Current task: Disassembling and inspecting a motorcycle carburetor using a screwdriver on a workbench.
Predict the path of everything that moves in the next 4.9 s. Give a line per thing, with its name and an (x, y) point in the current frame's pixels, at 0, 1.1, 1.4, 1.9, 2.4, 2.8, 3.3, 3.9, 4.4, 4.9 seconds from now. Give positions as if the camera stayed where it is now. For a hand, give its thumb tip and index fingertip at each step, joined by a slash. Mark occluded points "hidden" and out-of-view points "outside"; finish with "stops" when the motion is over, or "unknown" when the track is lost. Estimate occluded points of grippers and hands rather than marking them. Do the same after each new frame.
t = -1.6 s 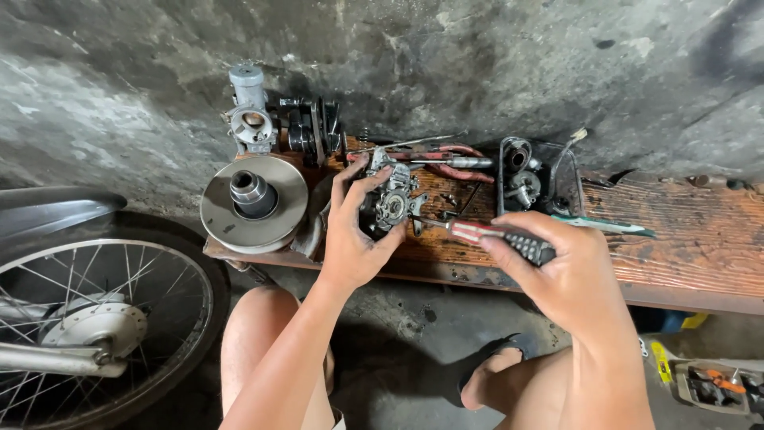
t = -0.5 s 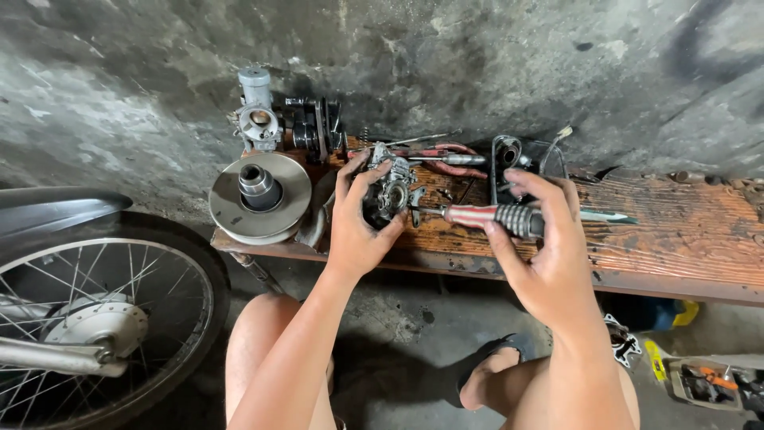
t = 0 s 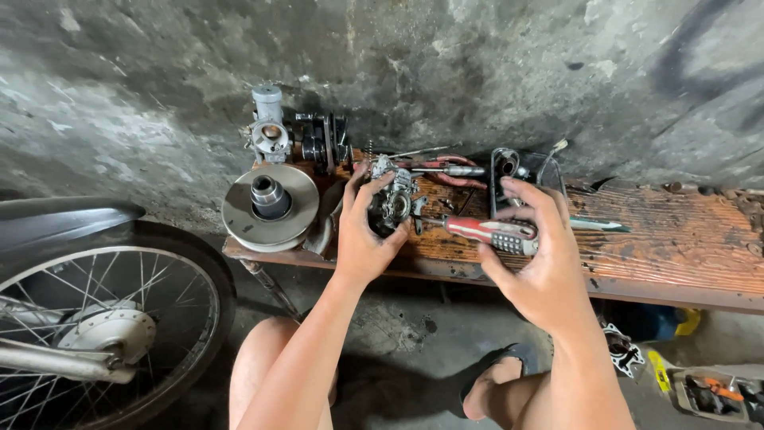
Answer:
screwdriver with stars-and-stripes handle: (480, 231) (482, 229) (486, 219) (487, 221) (488, 225) (487, 223) (488, 216) (490, 221) (453, 286) (429, 273)
right hand: (481, 245)/(502, 185) (473, 245)/(508, 165) (487, 233)/(520, 172) (479, 231)/(515, 167) (507, 211)/(523, 169) (492, 230)/(511, 178) (497, 216)/(514, 190) (500, 223)/(514, 189) (438, 231)/(431, 228) (416, 217)/(416, 214)

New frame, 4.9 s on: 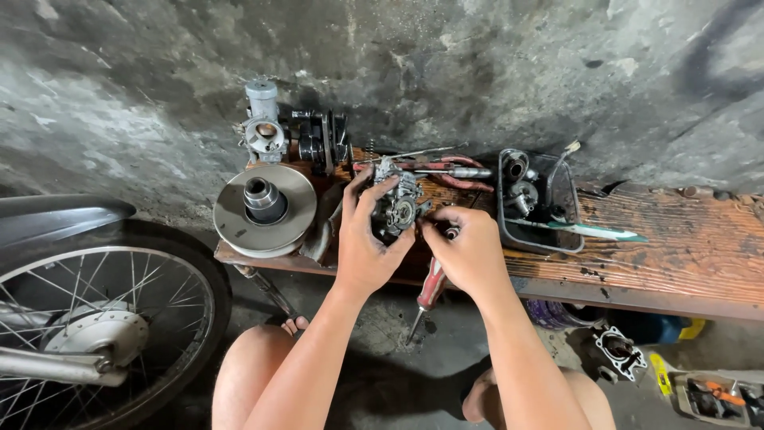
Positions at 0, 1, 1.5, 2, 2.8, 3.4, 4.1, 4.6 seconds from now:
screwdriver with stars-and-stripes handle: (432, 282) (439, 283) (441, 281) (441, 281) (443, 282) (443, 284) (466, 276) (465, 274)
small metal screw: hidden hidden hidden (419, 223) (420, 223) (421, 224) (454, 208) (447, 209)
right hand: (419, 222)/(418, 219) (420, 236)/(419, 231) (414, 231)/(416, 224) (417, 233)/(417, 223) (418, 232)/(419, 221) (413, 233)/(420, 223) (454, 216)/(457, 212) (447, 214)/(451, 216)

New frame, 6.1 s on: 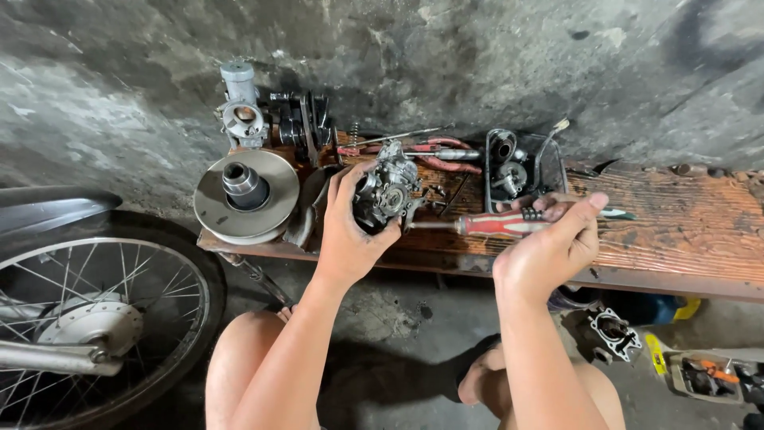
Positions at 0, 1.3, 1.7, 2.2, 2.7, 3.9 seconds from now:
screwdriver with stars-and-stripes handle: (492, 223) (456, 231) (450, 230) (446, 244) (457, 232) (461, 246)
left hand: (395, 223)/(373, 163) (381, 211)/(349, 152) (380, 214)/(349, 153) (381, 216)/(352, 150) (388, 218)/(362, 150) (396, 221)/(385, 162)
right hand: (603, 199)/(551, 225) (471, 229)/(480, 226) (458, 231)/(471, 228) (442, 251)/(456, 242) (468, 228)/(480, 224) (473, 238)/(475, 226)

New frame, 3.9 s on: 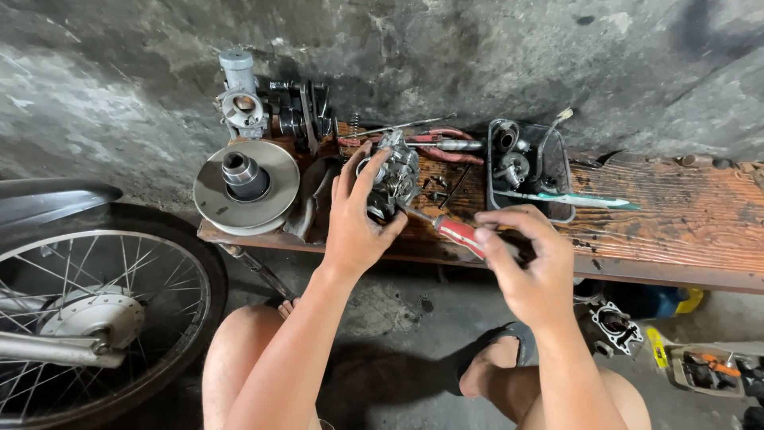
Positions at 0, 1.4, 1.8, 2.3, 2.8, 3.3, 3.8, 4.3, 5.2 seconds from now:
right hand: (478, 228)/(480, 216) (471, 246)/(478, 226) (484, 234)/(467, 237) (461, 244)/(472, 214) (462, 250)/(479, 219) (463, 255)/(482, 219) (460, 255)/(483, 215) (481, 240)/(479, 227) (483, 238)/(485, 212)

